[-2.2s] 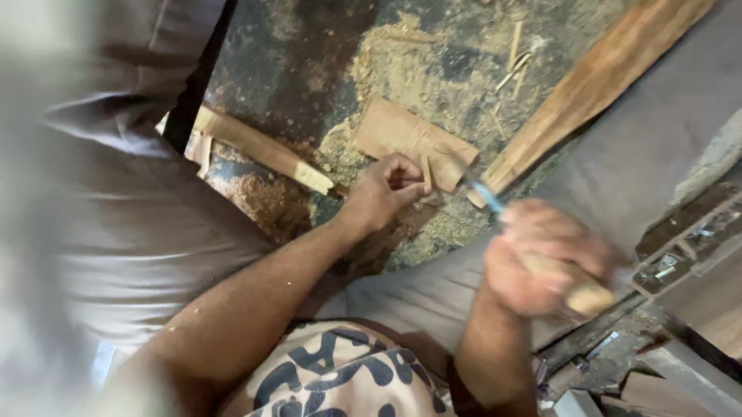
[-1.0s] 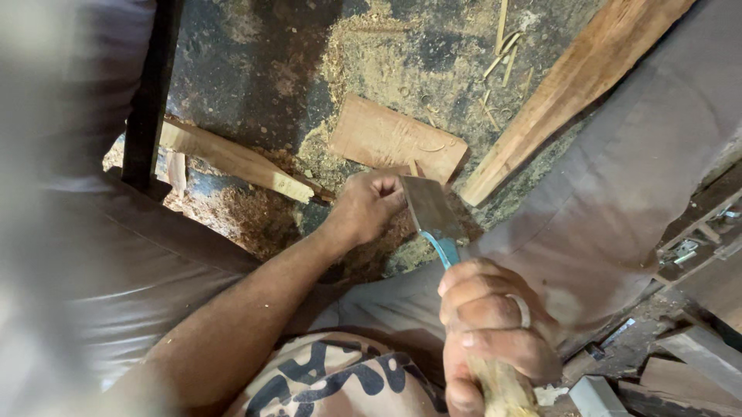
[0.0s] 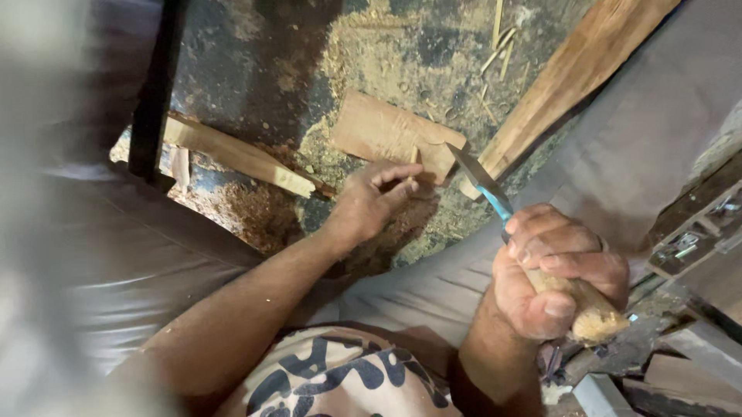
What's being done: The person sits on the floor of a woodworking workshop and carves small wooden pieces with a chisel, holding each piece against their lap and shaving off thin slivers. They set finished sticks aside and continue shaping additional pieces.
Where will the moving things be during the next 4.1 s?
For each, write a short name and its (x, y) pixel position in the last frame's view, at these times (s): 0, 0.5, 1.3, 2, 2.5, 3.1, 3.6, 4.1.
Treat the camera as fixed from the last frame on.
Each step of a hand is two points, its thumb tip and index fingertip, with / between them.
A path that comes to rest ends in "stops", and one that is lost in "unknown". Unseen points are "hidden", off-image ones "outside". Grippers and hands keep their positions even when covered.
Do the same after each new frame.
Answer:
wide chisel with blue neck and wooden handle: (510, 222) (470, 244) (461, 252) (470, 170) (495, 178) (482, 188) (503, 201) (462, 260)
small wooden peg: (414, 159) (417, 160) (425, 159) (424, 155) (425, 141) (428, 166) (404, 128) (413, 157)
left hand: (414, 187)/(417, 170) (415, 181)/(411, 187) (419, 181)/(412, 193) (417, 179)/(415, 171) (420, 171)/(425, 111) (407, 148)/(421, 134) (403, 142)/(408, 132) (399, 176)/(400, 176)
right hand: (559, 306)/(559, 263) (486, 370)/(494, 305) (494, 373)/(501, 309) (540, 173)/(522, 165) (558, 179)/(545, 173) (530, 193)/(522, 179) (574, 235)/(560, 215) (484, 373)/(485, 318)

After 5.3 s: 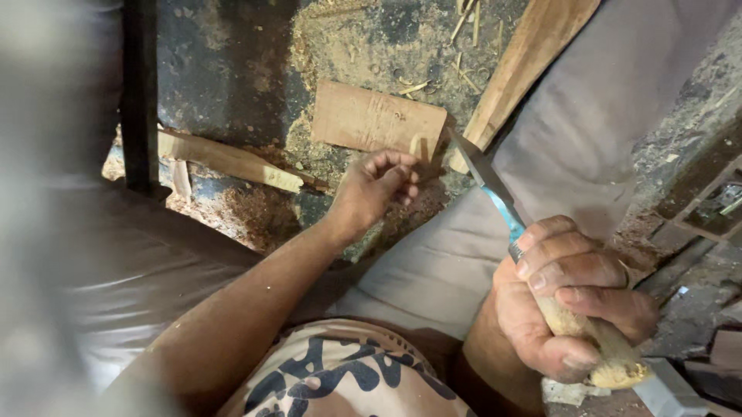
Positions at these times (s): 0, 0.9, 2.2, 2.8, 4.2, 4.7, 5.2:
wide chisel with blue neck and wooden handle: (521, 243) (472, 238) (485, 190) (456, 204) (458, 188) (481, 230) (486, 199)
small wooden peg: (414, 148) (424, 158) (430, 151) hidden (433, 167) (430, 162) (427, 158)
left hand: (406, 164)/(415, 162) (421, 183)/(417, 195) (437, 164)/(443, 180) (425, 177)/(425, 191) (435, 175)/(438, 188) (434, 180)/(429, 195) (431, 179)/(444, 193)
right hand: (594, 360)/(582, 293) (504, 374)/(511, 302) (559, 236)/(537, 221) (474, 303)/(481, 258) (499, 252)/(498, 229) (510, 269)/(496, 252) (556, 247)/(544, 226)

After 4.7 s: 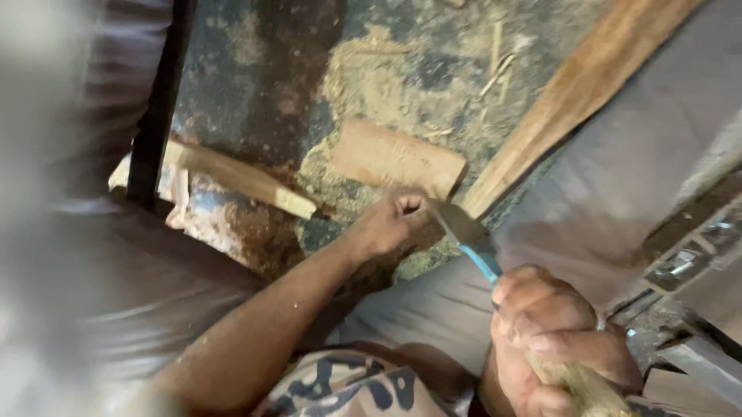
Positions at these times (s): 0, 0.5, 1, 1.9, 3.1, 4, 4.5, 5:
wide chisel with blue neck and wooden handle: (499, 284) (499, 250) (487, 291) (506, 221) (494, 273) (512, 187) (534, 68) (499, 67)
small wooden peg: (430, 194) (427, 189) (428, 185) (430, 183) (432, 182) (444, 176) (422, 153) (388, 117)
left hand: (433, 213)/(426, 226) (429, 211)/(439, 225) (431, 204)/(444, 207) (429, 195)/(423, 210) (432, 205)/(428, 213) (446, 192)/(441, 194) (458, 163)/(452, 127) (384, 134)/(397, 112)
right hand: (527, 327)/(509, 305) (563, 306)/(551, 283) (507, 412)/(515, 355) (575, 262)/(553, 228) (538, 408)/(529, 338) (565, 174)/(567, 173) (538, 8)/outside (502, 91)/(531, 54)

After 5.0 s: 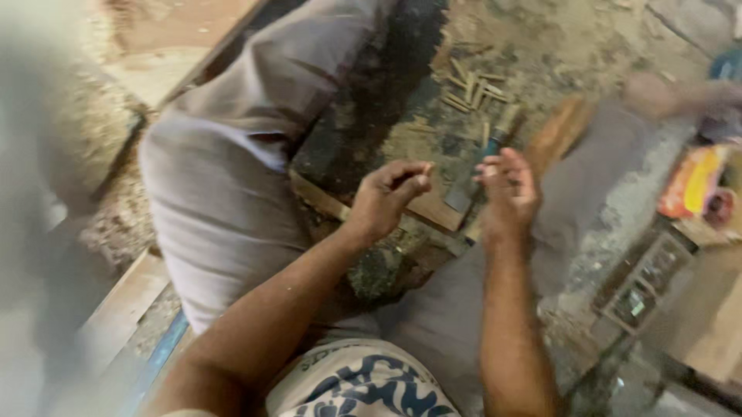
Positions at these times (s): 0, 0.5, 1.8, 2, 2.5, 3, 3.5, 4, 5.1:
wide chisel with blue neck and wooden handle: (487, 156) (487, 156) (467, 161) (470, 160) (489, 186) (523, 226) (503, 215) (508, 217) (496, 273)
small wooden peg: (427, 170) (545, 244) hidden hidden hidden hidden hidden hidden hidden
small wooden peg: hidden hidden hidden (485, 59) (401, 189) (421, 202) (408, 204) (418, 224) hidden
left hand: (425, 178)/(431, 169) (425, 227)/(426, 214) (471, 55)/(466, 53) (496, 83)/(496, 59) (404, 189)/(407, 177) (422, 208)/(424, 193) (390, 190)/(404, 192) (412, 225)/(412, 226) (434, 262)/(429, 268)
right hand: (492, 168)/(506, 151) (548, 245)/(547, 244) (447, 159)/(487, 145) (458, 147)/(484, 142) (473, 178)/(499, 167) (561, 229)/(552, 212) (524, 221)/(521, 207) (539, 231)/(541, 220) (585, 372)/(525, 308)

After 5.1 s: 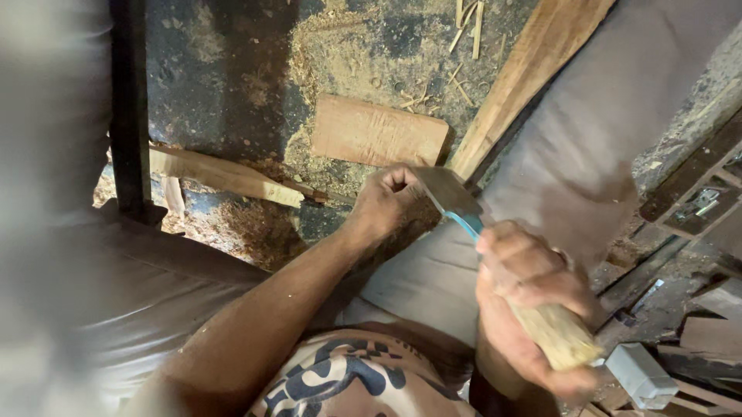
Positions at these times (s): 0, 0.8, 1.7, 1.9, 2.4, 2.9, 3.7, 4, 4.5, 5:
wide chisel with blue neck and wooden handle: (487, 241) (486, 202) (491, 241) (494, 245) (465, 191) (491, 237) (503, 167) (505, 176) (488, 232) (480, 221)
small wooden peg: hidden (426, 165) (425, 161) (426, 160) (425, 163) (427, 158) (424, 152) (428, 149) stops
left hand: (424, 186)/(418, 195) (429, 184)/(424, 192) (426, 183)/(421, 196) (427, 179)/(426, 190) (429, 170)/(424, 188) (424, 177)/(422, 190) (425, 172)/(423, 169) (423, 175)/(430, 163) (428, 177)/(426, 183) (428, 179)/(420, 193)
right hand: (608, 392)/(527, 295) (608, 302)/(544, 230) (589, 406)/(534, 301) (593, 407)/(537, 308) (587, 275)/(505, 218) (602, 399)/(535, 288) (638, 203)/(564, 166) (650, 227)/(568, 178) (585, 380)/(529, 283) (583, 381)/(524, 272)

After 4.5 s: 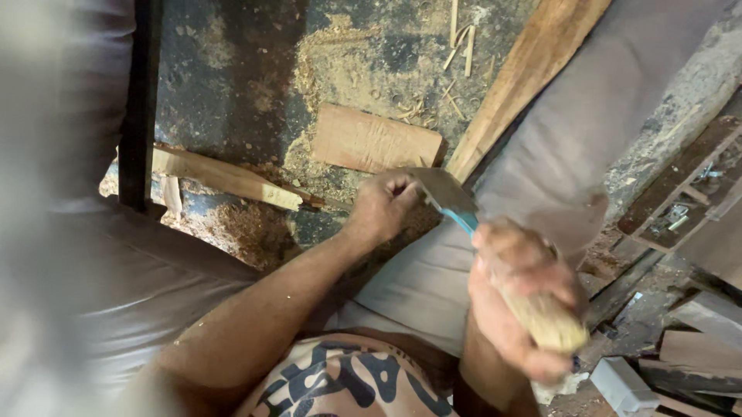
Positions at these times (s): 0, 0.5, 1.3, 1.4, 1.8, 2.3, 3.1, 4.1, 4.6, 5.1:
wide chisel with blue neck and wooden handle: (479, 235) (472, 223) (477, 194) (492, 219) (476, 233) (481, 187) (467, 184) (442, 197) (499, 248) (449, 207)
left hand: (420, 187)/(419, 193) (421, 190)/(413, 203) (427, 186)/(421, 196) (428, 184)/(427, 191) (423, 187)/(419, 196) (435, 179)/(428, 191) (433, 173)/(427, 186) (424, 183)/(428, 187) stops
right hand: (570, 374)/(517, 284) (567, 370)/(512, 271) (571, 284)/(516, 221) (601, 325)/(541, 249) (560, 370)/(514, 277) (585, 260)/(533, 217) (553, 231)/(529, 182) (506, 285)/(480, 219) (608, 384)/(545, 282) (492, 313)/(472, 241)

